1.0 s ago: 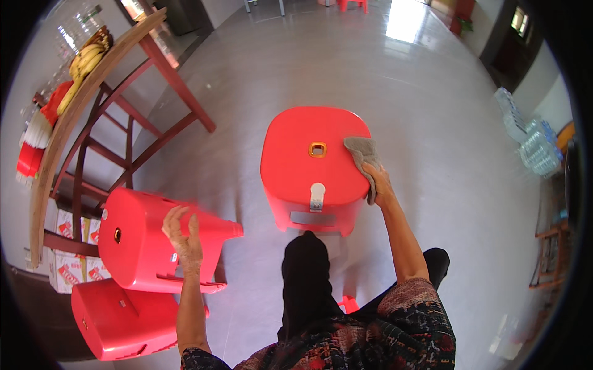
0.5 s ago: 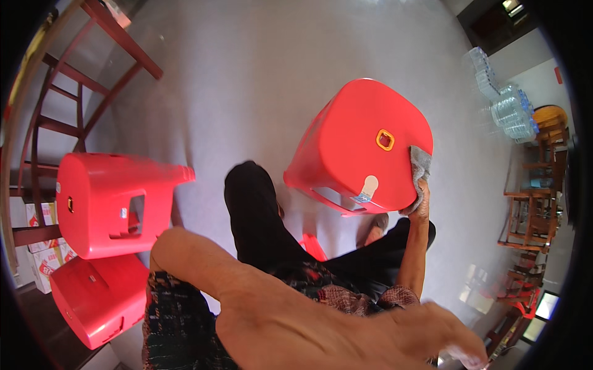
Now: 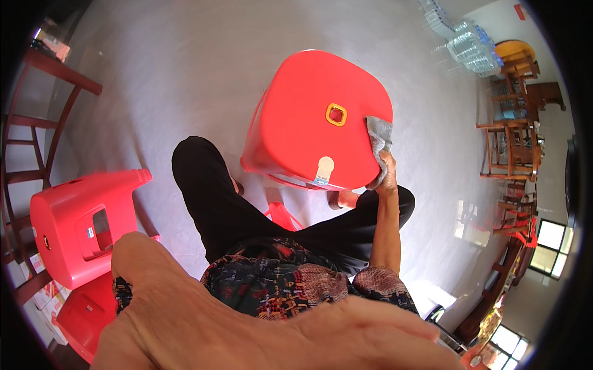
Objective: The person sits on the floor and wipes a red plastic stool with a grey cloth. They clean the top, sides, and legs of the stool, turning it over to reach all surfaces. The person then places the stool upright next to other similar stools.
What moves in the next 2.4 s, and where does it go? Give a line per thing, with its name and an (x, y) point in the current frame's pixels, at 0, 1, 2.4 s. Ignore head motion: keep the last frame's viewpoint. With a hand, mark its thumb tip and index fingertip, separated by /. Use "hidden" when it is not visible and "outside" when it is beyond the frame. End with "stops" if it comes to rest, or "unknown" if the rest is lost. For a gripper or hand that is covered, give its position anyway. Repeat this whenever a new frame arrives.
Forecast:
red plastic stool: (320, 125) (329, 135) (333, 139)
grey cloth: (379, 143) (363, 136) (320, 65)
left hand: outside (297, 191)/(299, 147) (278, 131)/(284, 128)
right hand: (382, 151)/(371, 143) (350, 154)/(360, 131) (304, 71)/(310, 71)

